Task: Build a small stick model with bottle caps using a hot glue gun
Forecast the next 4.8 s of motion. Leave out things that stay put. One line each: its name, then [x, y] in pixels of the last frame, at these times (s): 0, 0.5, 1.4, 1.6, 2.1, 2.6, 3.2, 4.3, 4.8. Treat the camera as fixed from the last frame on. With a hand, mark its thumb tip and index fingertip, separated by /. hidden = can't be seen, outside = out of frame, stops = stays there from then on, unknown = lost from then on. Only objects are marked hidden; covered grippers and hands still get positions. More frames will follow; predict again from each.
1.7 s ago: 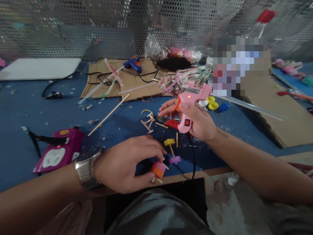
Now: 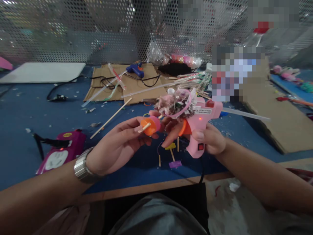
pink hot glue gun: [197, 116] [194, 120] [205, 97] [205, 98] [200, 101] [195, 107] [186, 124] [183, 124] [183, 123]
orange and pink bottle cap assembly with sticks: [151, 125] [157, 131] [172, 97] [171, 97] [166, 103] [164, 121] [163, 155] [161, 152] [160, 151]
short wooden stick: [159, 161] [159, 161] [159, 161] [159, 161] [159, 157] [145, 130] hidden hidden hidden
left hand: [146, 129]/[152, 125] [151, 133]/[158, 130] [161, 166]/[161, 153] [160, 165]/[161, 152] [161, 160]/[161, 152] [149, 133]/[149, 122] [159, 153]/[154, 147] [159, 147]/[159, 143] [161, 144]/[162, 137]
right hand: [194, 135]/[171, 153] [195, 147]/[168, 162] [204, 98]/[175, 100] [201, 100]/[174, 103] [194, 106]/[174, 118] [196, 112]/[168, 133] [193, 145]/[181, 175] [188, 145]/[177, 171] [186, 142]/[176, 169]

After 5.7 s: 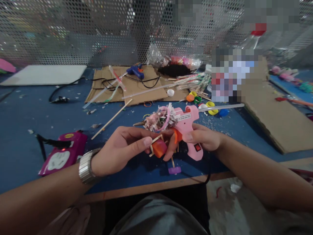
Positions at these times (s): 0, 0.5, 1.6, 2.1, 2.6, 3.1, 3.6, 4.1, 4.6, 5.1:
pink hot glue gun: [181, 122] [180, 123] [181, 120] [186, 115] [186, 116] [184, 118] [185, 118] [186, 116] [185, 116] [181, 120]
orange and pink bottle cap assembly with sticks: [159, 148] [156, 144] [155, 135] [155, 128] [155, 129] [154, 129] [154, 129] [155, 126] [155, 130] [154, 132]
short wooden stick: hidden hidden hidden [146, 124] [146, 124] [145, 123] [145, 116] [139, 108] [137, 105] [134, 101]
left hand: [158, 141]/[162, 138] [158, 143]/[159, 136] [155, 133]/[152, 129] [151, 127]/[147, 122] [152, 130]/[149, 119] [151, 130]/[147, 118] [152, 130]/[145, 114] [150, 128]/[139, 106] [151, 132]/[136, 100] [154, 134]/[132, 97]
right hand: [182, 139]/[173, 162] [180, 140]/[167, 160] [177, 136]/[161, 151] [181, 129]/[158, 140] [182, 129]/[159, 140] [181, 133]/[157, 141] [181, 133]/[157, 140] [182, 131]/[158, 137] [180, 130]/[163, 145] [174, 136]/[158, 145]

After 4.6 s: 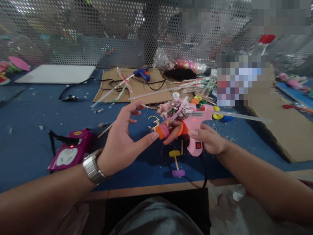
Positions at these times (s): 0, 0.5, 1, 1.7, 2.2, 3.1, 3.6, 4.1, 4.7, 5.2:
pink hot glue gun: [192, 119] [188, 123] [188, 124] [189, 123] [190, 123] [192, 120] [194, 119] stops
orange and pink bottle cap assembly with sticks: [162, 131] [160, 133] [158, 132] [158, 131] [158, 132] [155, 129] [153, 129] [148, 122] [147, 122] [144, 119]
short wooden stick: [145, 106] [142, 102] [145, 104] [146, 104] [145, 103] [143, 101] [143, 103] [135, 97] stops
left hand: [157, 133]/[144, 101] [159, 135]/[140, 98] [160, 135]/[145, 100] [161, 140]/[147, 100] [161, 140]/[146, 98] [158, 135]/[142, 97] [156, 133]/[142, 98] [151, 125]/[134, 92] [149, 125]/[136, 94] [147, 120]/[134, 93]
right hand: [187, 133]/[169, 147] [181, 139]/[164, 147] [180, 141]/[162, 145] [183, 140]/[162, 145] [184, 140]/[162, 147] [185, 135]/[165, 140] [190, 134]/[167, 138] [194, 137]/[171, 141] stops

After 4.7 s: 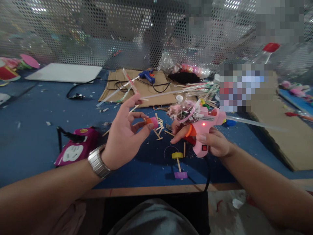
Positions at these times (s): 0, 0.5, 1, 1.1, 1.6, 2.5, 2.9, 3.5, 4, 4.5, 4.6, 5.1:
pink hot glue gun: [201, 122] [201, 122] [200, 123] [199, 123] [198, 122] [199, 124] [200, 124] [199, 126] [193, 130] stops
orange and pink bottle cap assembly with sticks: [152, 123] [149, 120] [149, 118] [149, 118] [148, 118] [150, 120] [153, 122] [158, 128] stops
short wooden stick: [144, 99] [142, 98] [141, 98] [141, 98] [141, 99] [145, 102] [149, 105] [155, 111] [153, 109] [153, 110] [154, 110] [155, 112]
left hand: [154, 126]/[143, 96] [152, 121]/[141, 94] [150, 120]/[141, 94] [150, 120]/[141, 93] [150, 119]/[141, 93] [150, 121]/[145, 97] [154, 125]/[149, 101] [160, 131]/[154, 107] [159, 130]/[153, 106] [160, 130]/[153, 107] [159, 130]/[153, 106] [160, 133]/[155, 107]
right hand: [198, 139]/[175, 143] [197, 139]/[174, 144] [196, 139]/[178, 151] [195, 140]/[179, 153] [194, 140]/[175, 147] [196, 142]/[175, 149] [195, 143]/[172, 146] [194, 144]/[173, 150] [187, 149]/[175, 154] [187, 148]/[177, 152] stops

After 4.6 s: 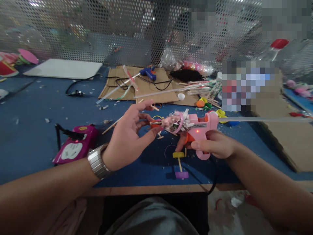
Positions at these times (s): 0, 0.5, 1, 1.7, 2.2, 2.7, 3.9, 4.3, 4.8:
pink hot glue gun: [195, 127] [195, 127] [204, 124] [205, 121] [203, 125] [194, 131] [196, 124] [201, 123] [211, 120]
orange and pink bottle cap assembly with sticks: [156, 126] [158, 128] [159, 129] [158, 134] [162, 132] [157, 134] [157, 134] [158, 136] [158, 141]
short wooden stick: [155, 108] [156, 110] [159, 112] [158, 112] [156, 107] [155, 106] [155, 106] [156, 106] [160, 115]
left hand: [160, 129]/[154, 104] [161, 132]/[156, 105] [162, 133]/[158, 108] [162, 138]/[159, 109] [163, 135]/[155, 103] [161, 135]/[157, 102] [159, 135]/[157, 101] [160, 136]/[158, 102] [161, 142]/[164, 111]
right hand: [189, 147]/[178, 151] [189, 146]/[177, 151] [196, 144]/[178, 147] [196, 142]/[179, 144] [196, 145]/[177, 148] [189, 151]/[178, 155] [184, 140]/[176, 141] [187, 139]/[174, 139] [192, 135]/[176, 134]

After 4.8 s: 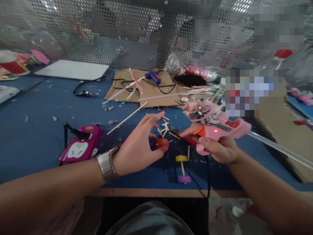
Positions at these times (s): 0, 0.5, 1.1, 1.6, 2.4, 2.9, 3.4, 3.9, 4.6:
pink hot glue gun: [216, 125] [232, 123] [230, 127] [231, 128] [215, 143] stops
short wooden stick: [165, 118] [167, 121] [170, 146] [163, 136] [160, 116] [159, 115] [159, 116] [163, 121] [161, 126]
left hand: [165, 144]/[169, 114] [163, 144]/[170, 119] [164, 135]/[174, 146] [162, 130]/[171, 129] [153, 119]/[159, 109] [152, 119]/[158, 110] [154, 119]/[160, 111] [159, 124]/[162, 117] [165, 133]/[163, 121]
right hand: [197, 139]/[180, 137] [207, 134]/[188, 131] [207, 143]/[184, 135] [209, 143]/[186, 138] [196, 158]/[186, 153] [196, 160]/[186, 154] stops

